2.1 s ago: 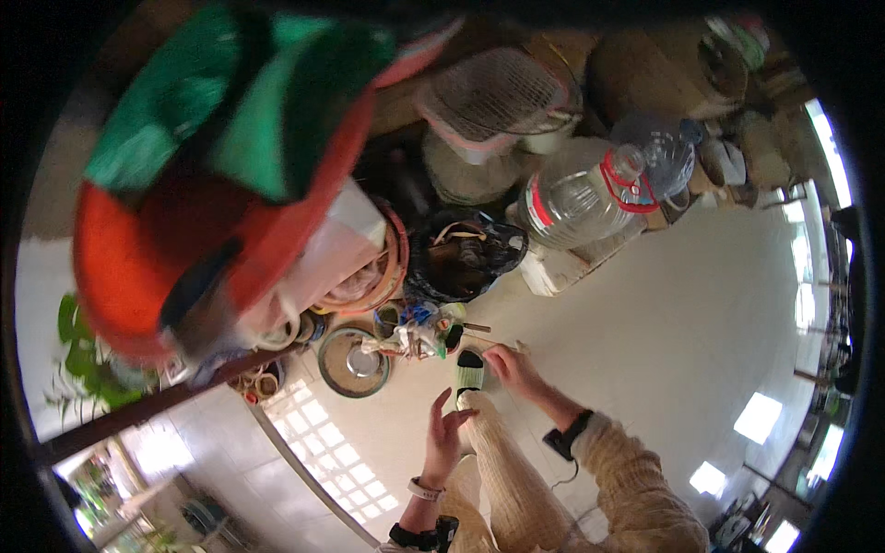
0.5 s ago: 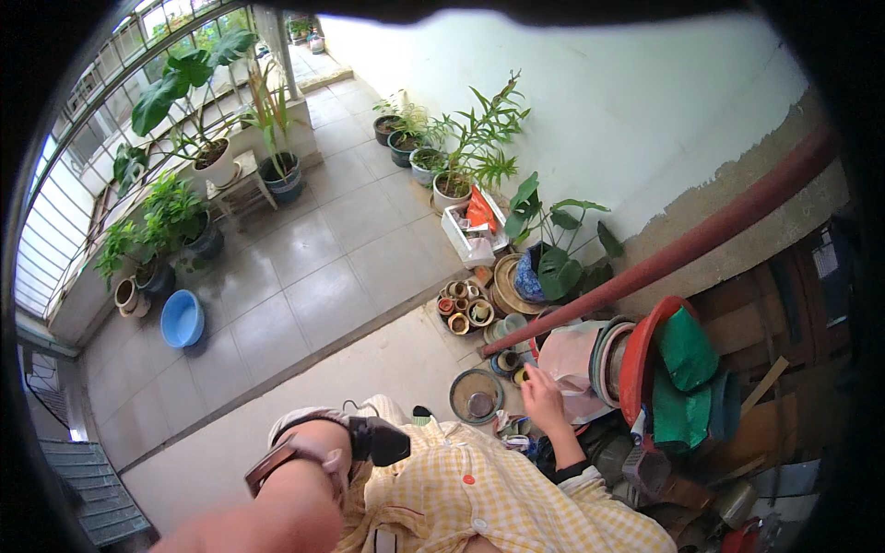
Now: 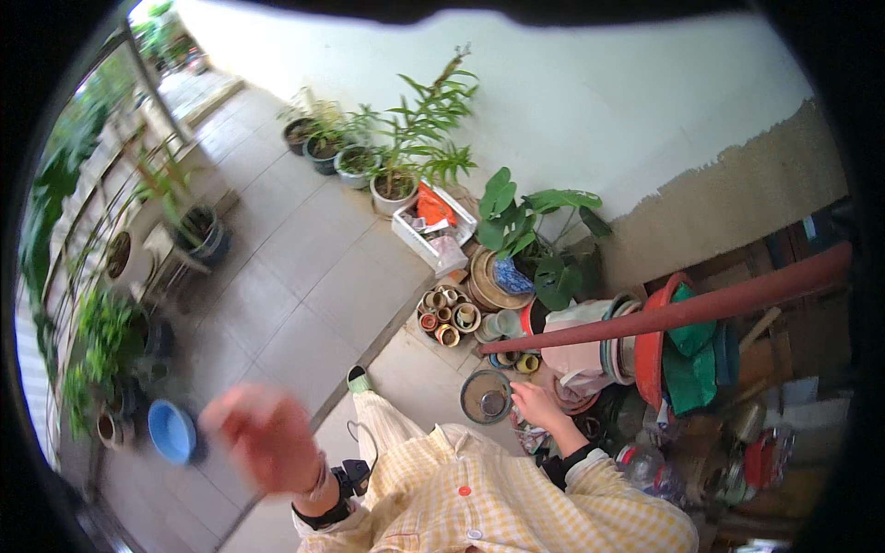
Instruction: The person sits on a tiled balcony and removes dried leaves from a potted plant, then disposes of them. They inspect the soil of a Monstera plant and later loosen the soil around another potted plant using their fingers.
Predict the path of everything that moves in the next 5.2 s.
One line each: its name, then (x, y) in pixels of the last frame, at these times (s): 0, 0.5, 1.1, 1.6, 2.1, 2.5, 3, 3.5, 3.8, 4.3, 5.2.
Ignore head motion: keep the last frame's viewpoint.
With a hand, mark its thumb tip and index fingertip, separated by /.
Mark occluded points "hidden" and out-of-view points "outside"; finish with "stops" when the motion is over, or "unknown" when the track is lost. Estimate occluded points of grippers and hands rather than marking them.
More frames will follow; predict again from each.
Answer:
left hand: (260, 454)/(241, 419) (439, 294)/(440, 295) (487, 266)/(492, 271) (494, 306)/(493, 304) (505, 309)/(506, 307) (497, 312)/(501, 315) (484, 305)/(485, 311) stops
right hand: (515, 396)/(514, 384) (539, 327)/(528, 335) (550, 319)/(544, 317) (526, 338)/(521, 338) (515, 336)/(508, 336) (520, 336)/(512, 337) (548, 302)/(531, 300) (567, 217)/(562, 213) (591, 245)/(587, 237) (597, 270)/(595, 262) (578, 237)/(573, 230)

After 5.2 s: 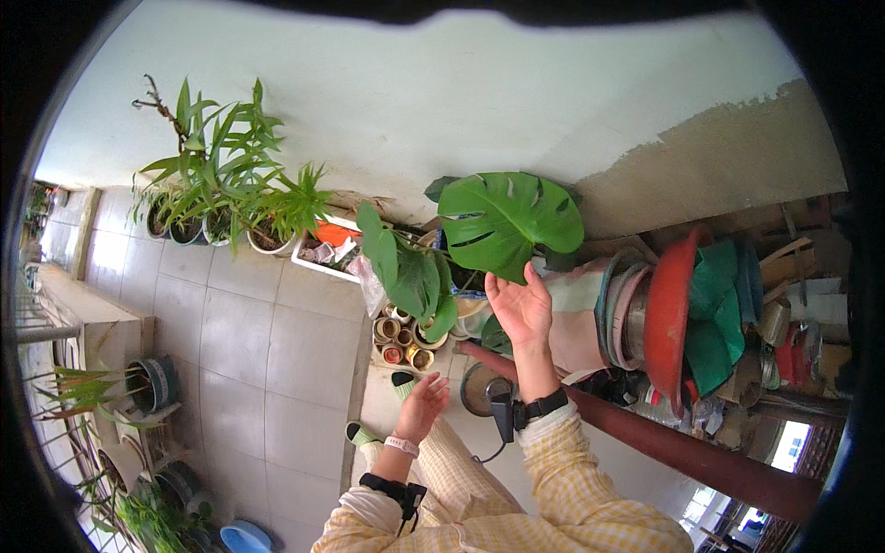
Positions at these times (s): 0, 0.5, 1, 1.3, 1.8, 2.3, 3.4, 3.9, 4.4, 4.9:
left hand: (426, 379)/(437, 375) (404, 383)/(416, 378) (396, 391)/(407, 384) (396, 385)/(407, 380) (397, 395)/(408, 388) (380, 395)/(389, 388) (378, 390)/(387, 385) (382, 389)/(390, 384) (376, 393)/(384, 388) (379, 403)/(386, 399)
right hand: (533, 267)/(521, 251) (423, 268)/(449, 237) (453, 284)/(445, 268) (487, 296)/(475, 279) (471, 315)/(465, 292) (463, 335)/(461, 318) (494, 353)/(490, 346) (494, 360)/(495, 354) (455, 333)/(447, 337) (469, 282)/(460, 282)

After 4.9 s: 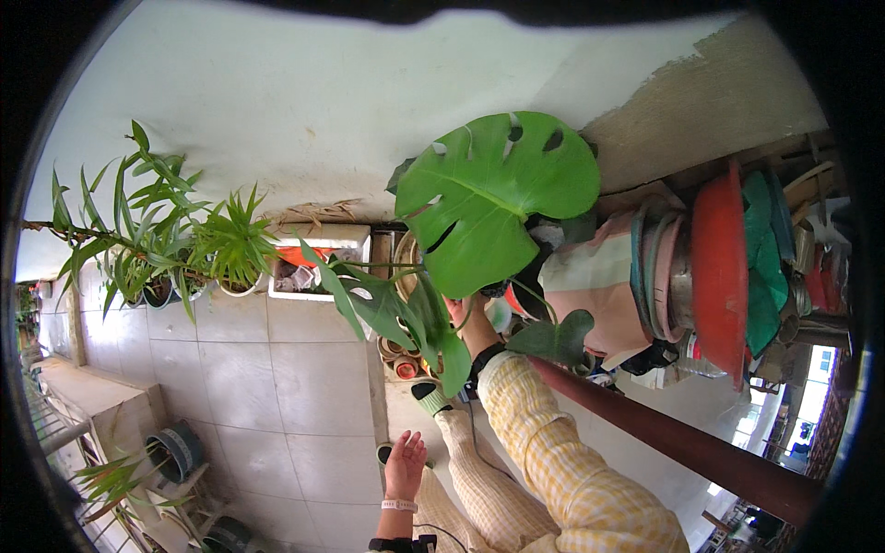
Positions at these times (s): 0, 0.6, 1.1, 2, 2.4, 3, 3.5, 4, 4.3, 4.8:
Monstera plant in blue-and-white pot: (467, 257) (463, 253) (473, 252) (461, 259) (456, 264) (445, 266) (454, 266) (448, 268) (437, 280) (437, 278)
left hand: (399, 440)/(406, 433) (397, 437)/(405, 429) (399, 429)/(410, 422) (403, 430)/(413, 424) (402, 441)/(409, 434) (402, 450)/(411, 443) (405, 448)/(414, 440) (403, 438)/(411, 429) (417, 440)/(428, 431) (399, 461)/(408, 452)
right hand: (472, 274)/(462, 276) (489, 301)/(480, 301) (499, 304)/(491, 306) (517, 299)/(513, 303) (519, 295)/(520, 298) (479, 301)/(494, 295) (466, 307)/(487, 305) (495, 287)/(490, 295) (496, 278)/(487, 288) (515, 272)/(510, 276)

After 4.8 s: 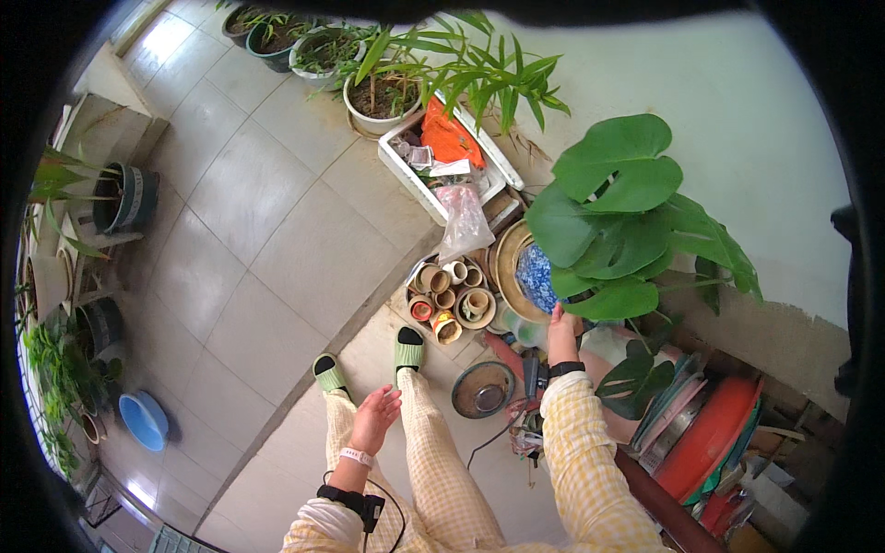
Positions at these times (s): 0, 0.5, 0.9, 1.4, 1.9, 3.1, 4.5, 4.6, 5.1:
small wooden-handled garden tool: hidden hidden hidden hidden hidden (135, 180) (411, 324) (463, 347) (515, 328)
left hand: (378, 391)/(390, 387) (378, 397)/(389, 394) (391, 389)/(407, 392) (307, 408)/(275, 370) (64, 422)/(75, 382) (148, 303)/(155, 297) (182, 346)/(190, 326) (213, 339)/(224, 320) (451, 337)/(451, 324)
right hand: (572, 314)/(564, 313) (569, 310)/(561, 306) (528, 316)/(509, 321) (301, 468)/(271, 420) (148, 327)/(136, 274) (136, 185)/(142, 179) (420, 325)/(425, 316) (462, 354)/(471, 344) (552, 338)/(558, 334)

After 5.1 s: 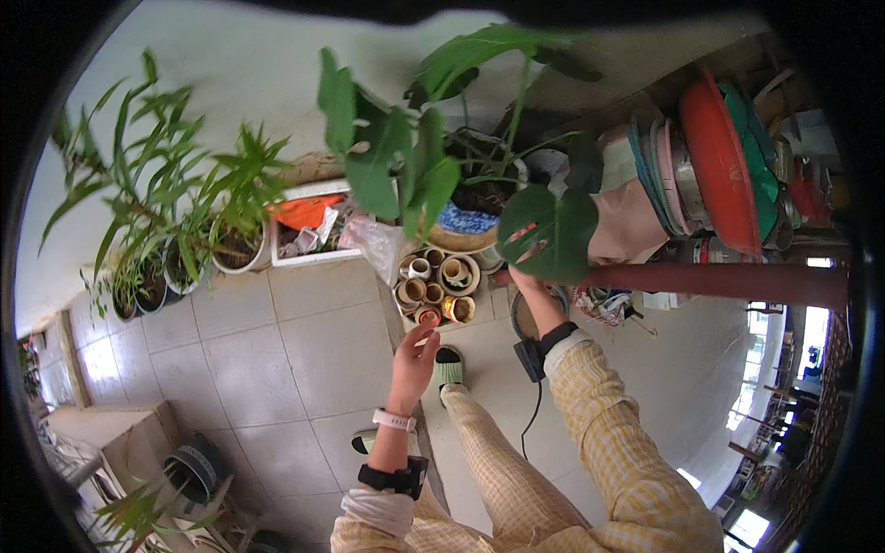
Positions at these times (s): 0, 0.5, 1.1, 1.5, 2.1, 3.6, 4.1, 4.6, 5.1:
small wooden-handled garden tool: (484, 266) (503, 219) hidden hidden (501, 216) (466, 213) (494, 217) (515, 184) (502, 194)
left hand: (434, 335)/(429, 324) (455, 223)/(428, 219) (446, 227)/(435, 213) (436, 218)/(429, 200) (433, 212)/(429, 201) (432, 206)/(426, 195) (429, 209)/(423, 197) (429, 214)/(424, 210) (429, 214)/(425, 211)
right hand: (515, 241)/(519, 231) (504, 231)/(508, 226) (486, 252)/(500, 228) (490, 240)/(501, 222) (498, 233)/(506, 217) (466, 242)/(476, 216) (497, 233)/(503, 221) (513, 197)/(519, 188) (502, 201)/(509, 187)

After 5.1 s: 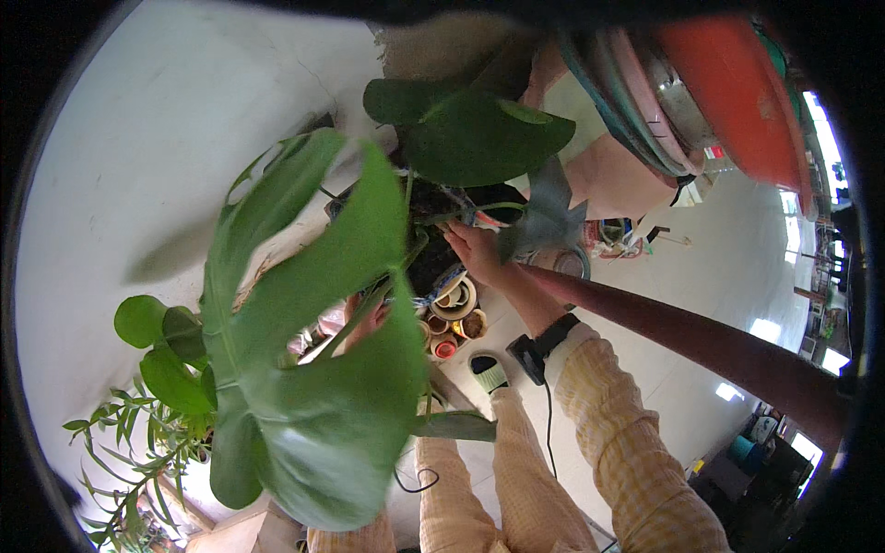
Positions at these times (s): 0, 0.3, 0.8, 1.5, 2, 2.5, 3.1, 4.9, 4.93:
small wooden-handled garden tool: (441, 225) (451, 215) (449, 246) (444, 200) (430, 209) (417, 197) (451, 213) hidden hidden
right hand: (446, 234)/(445, 212) (456, 237)/(457, 216) (459, 277)/(464, 248) (459, 227)/(456, 203) (454, 220)/(436, 206) (435, 208)/(419, 192) (454, 236)/(455, 214) (366, 289)/(371, 266) (363, 290)/(368, 268)

